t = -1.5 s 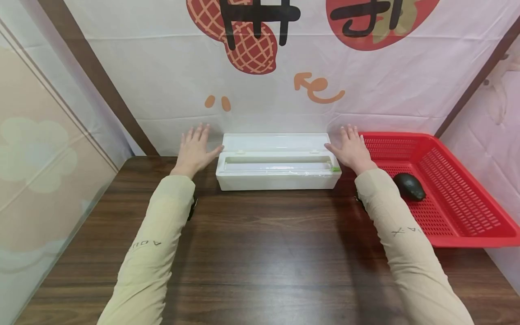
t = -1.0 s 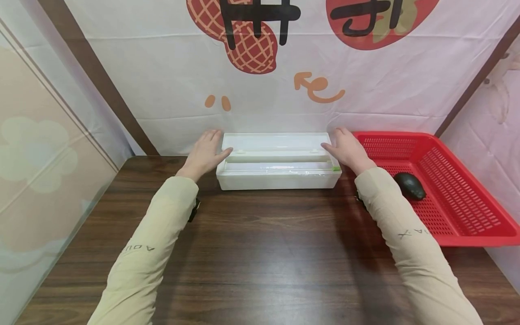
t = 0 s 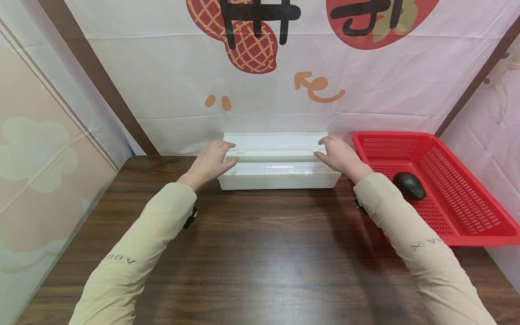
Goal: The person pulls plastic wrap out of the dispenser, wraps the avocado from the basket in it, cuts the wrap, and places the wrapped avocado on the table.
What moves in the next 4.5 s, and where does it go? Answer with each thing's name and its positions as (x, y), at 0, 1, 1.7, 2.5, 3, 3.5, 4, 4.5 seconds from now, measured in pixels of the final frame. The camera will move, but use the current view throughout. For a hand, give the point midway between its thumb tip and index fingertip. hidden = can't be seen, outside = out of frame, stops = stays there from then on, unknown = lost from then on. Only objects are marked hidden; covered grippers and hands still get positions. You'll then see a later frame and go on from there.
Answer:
left hand: (226, 152) (229, 167) (228, 173) (225, 175) (226, 174) (226, 173) (225, 170) (223, 165)
right hand: (307, 149) (304, 164) (304, 176) (306, 174) (308, 171) (308, 171) (309, 166) (313, 162)

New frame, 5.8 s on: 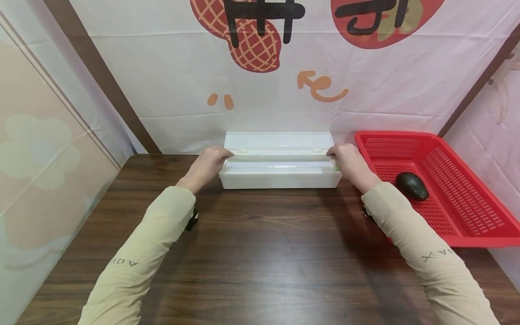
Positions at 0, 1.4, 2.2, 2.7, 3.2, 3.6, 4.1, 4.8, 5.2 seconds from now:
left hand: (220, 157) (219, 153) (219, 150) (219, 149) (217, 147) (216, 145) (215, 144) stops
right hand: (320, 155) (321, 151) (323, 149) (322, 147) (323, 146) (324, 145) (325, 144) stops

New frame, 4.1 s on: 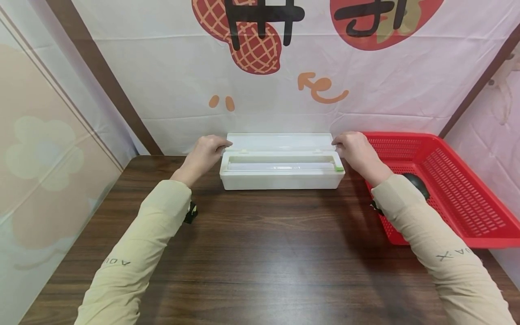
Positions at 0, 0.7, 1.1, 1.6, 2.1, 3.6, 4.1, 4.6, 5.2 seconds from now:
left hand: (217, 145) (217, 143) (216, 141) (217, 141) (216, 139) (214, 133) (213, 132) stops
right hand: (326, 145) (326, 144) (327, 142) (328, 141) (328, 140) (329, 138) (332, 131) (334, 131) (337, 128)

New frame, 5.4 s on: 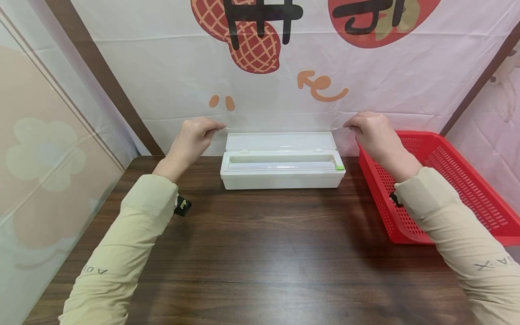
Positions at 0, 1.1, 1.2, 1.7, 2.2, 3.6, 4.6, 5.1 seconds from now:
left hand: (211, 127) (209, 123) (209, 123) (208, 121) (207, 119) (203, 113) (199, 110) (197, 107)
right hand: (338, 125) (341, 122) (341, 122) (343, 120) (345, 118) (349, 113) (354, 109) (357, 106)

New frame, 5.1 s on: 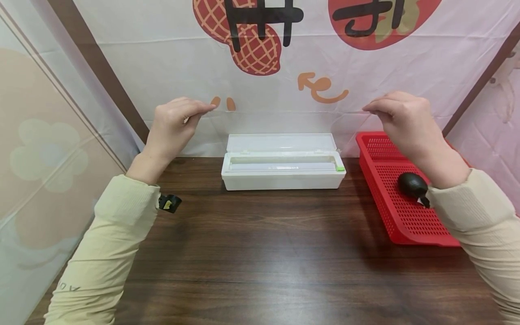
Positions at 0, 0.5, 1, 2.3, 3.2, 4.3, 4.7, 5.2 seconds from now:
clear plastic wrap: (285, 137) (286, 136) (286, 137) (287, 142) (288, 156) (289, 179) (289, 184) (288, 192)
left hand: (199, 109) (196, 107) (193, 105) (189, 116) (184, 138) (190, 168) (197, 182) (200, 197)
right hand: (357, 108) (360, 106) (362, 105) (376, 117) (384, 144) (373, 182) (364, 193) (355, 208)

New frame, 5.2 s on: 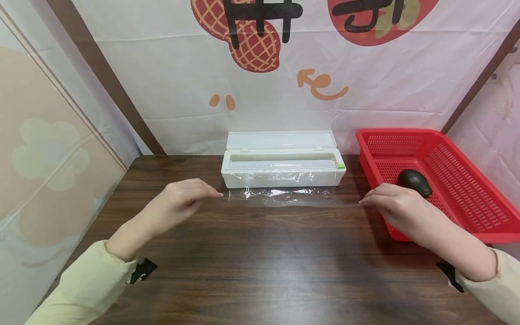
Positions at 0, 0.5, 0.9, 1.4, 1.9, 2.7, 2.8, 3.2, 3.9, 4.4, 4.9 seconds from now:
clear plastic wrap: (287, 190) (285, 196) (286, 201) (286, 209) (285, 215) (285, 218) (285, 219) (285, 221) (285, 224) (287, 220) (287, 220)
left hand: (199, 196) (208, 209) (213, 221) (218, 236) (219, 248) (220, 260) (220, 261) (216, 266) (216, 274) (224, 260) (228, 240)
right hand: (354, 205) (349, 217) (351, 229) (343, 242) (338, 252) (334, 260) (334, 261) (338, 265) (340, 273) (337, 261) (341, 236)

